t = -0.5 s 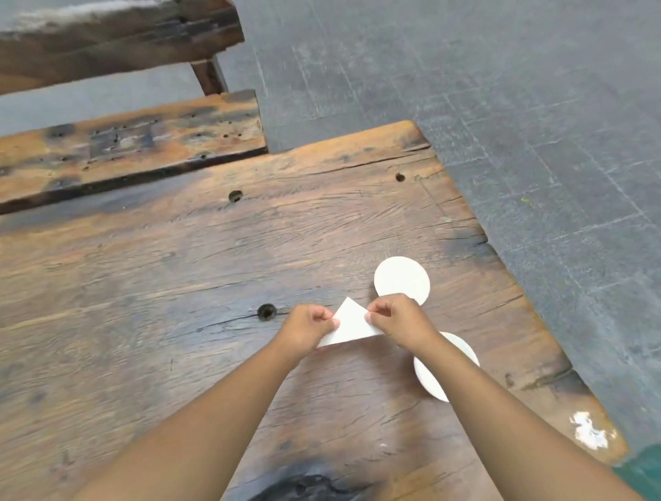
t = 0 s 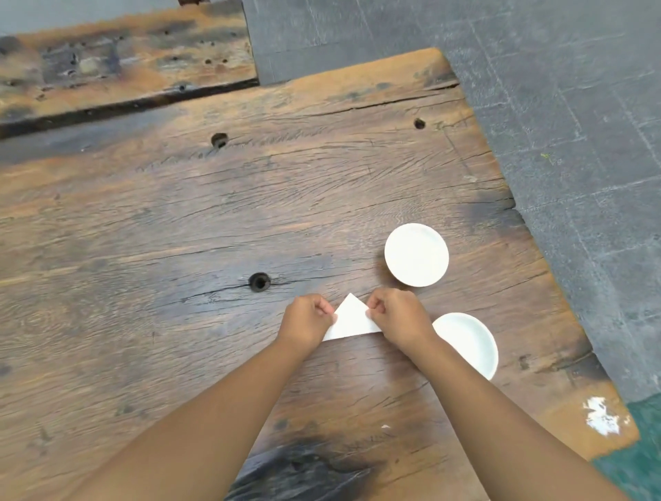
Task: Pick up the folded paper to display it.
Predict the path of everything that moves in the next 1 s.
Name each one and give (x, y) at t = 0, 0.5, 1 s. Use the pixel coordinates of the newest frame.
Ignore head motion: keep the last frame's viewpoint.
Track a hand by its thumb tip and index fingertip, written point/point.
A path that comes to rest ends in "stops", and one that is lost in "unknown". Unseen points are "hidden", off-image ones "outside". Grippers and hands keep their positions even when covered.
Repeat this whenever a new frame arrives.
left hand: (334, 318)/(333, 316) (327, 317)/(324, 324) (327, 316)/(314, 324)

